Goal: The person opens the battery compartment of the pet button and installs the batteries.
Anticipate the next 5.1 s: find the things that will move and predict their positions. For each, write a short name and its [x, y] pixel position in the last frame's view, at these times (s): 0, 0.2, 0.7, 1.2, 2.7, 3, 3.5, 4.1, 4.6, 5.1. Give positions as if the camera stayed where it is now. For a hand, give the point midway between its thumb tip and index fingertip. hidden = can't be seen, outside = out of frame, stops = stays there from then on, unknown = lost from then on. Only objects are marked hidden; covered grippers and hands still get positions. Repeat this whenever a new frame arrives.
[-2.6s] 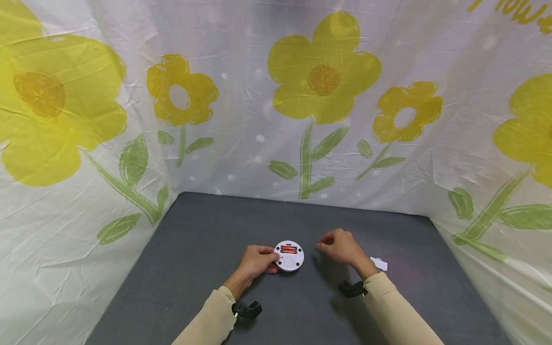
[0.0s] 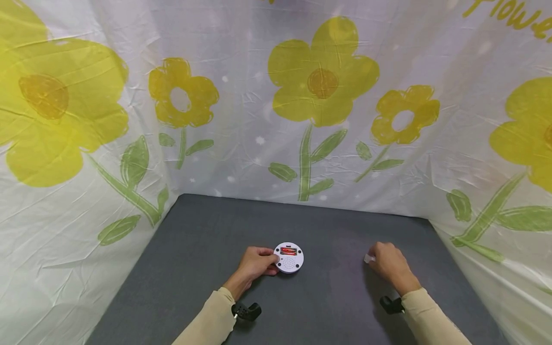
small white battery cover: [368, 259] [365, 256] [348, 249] [327, 241] [287, 245] [285, 246] [286, 249] stops
right hand: [364, 259] [360, 257] [342, 249] [323, 242] [284, 244] [280, 246] [280, 247] [282, 244] [292, 244] [290, 249]

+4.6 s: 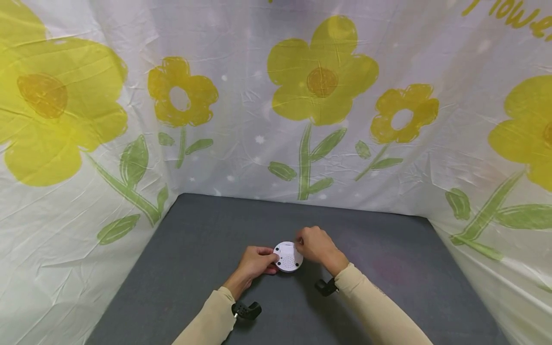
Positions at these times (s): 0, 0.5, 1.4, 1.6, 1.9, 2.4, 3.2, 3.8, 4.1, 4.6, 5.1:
round pink and white pet button: [288, 257] [288, 257] [288, 257] [288, 256] [288, 257] [288, 256] [288, 256] [286, 245] stops
left hand: [273, 255] [273, 255] [273, 255] [273, 255] [273, 255] [273, 256] [274, 253] [270, 242] [269, 237] [271, 242] [272, 241]
right hand: [292, 243] [290, 248] [290, 248] [290, 247] [294, 247] [297, 254] [294, 254] [293, 244] stops

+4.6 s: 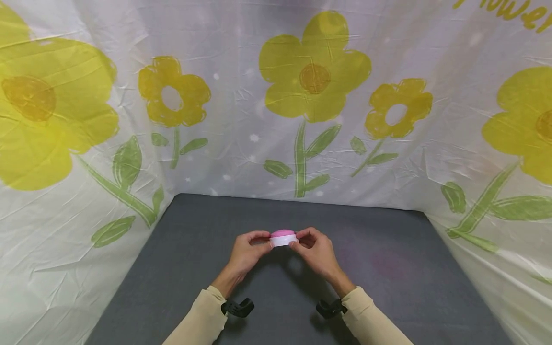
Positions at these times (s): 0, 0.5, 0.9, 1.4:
round pink and white pet button: [283, 238] [282, 241] [284, 244] [284, 252]
right hand: [288, 240] [286, 242] [288, 244] [287, 253]

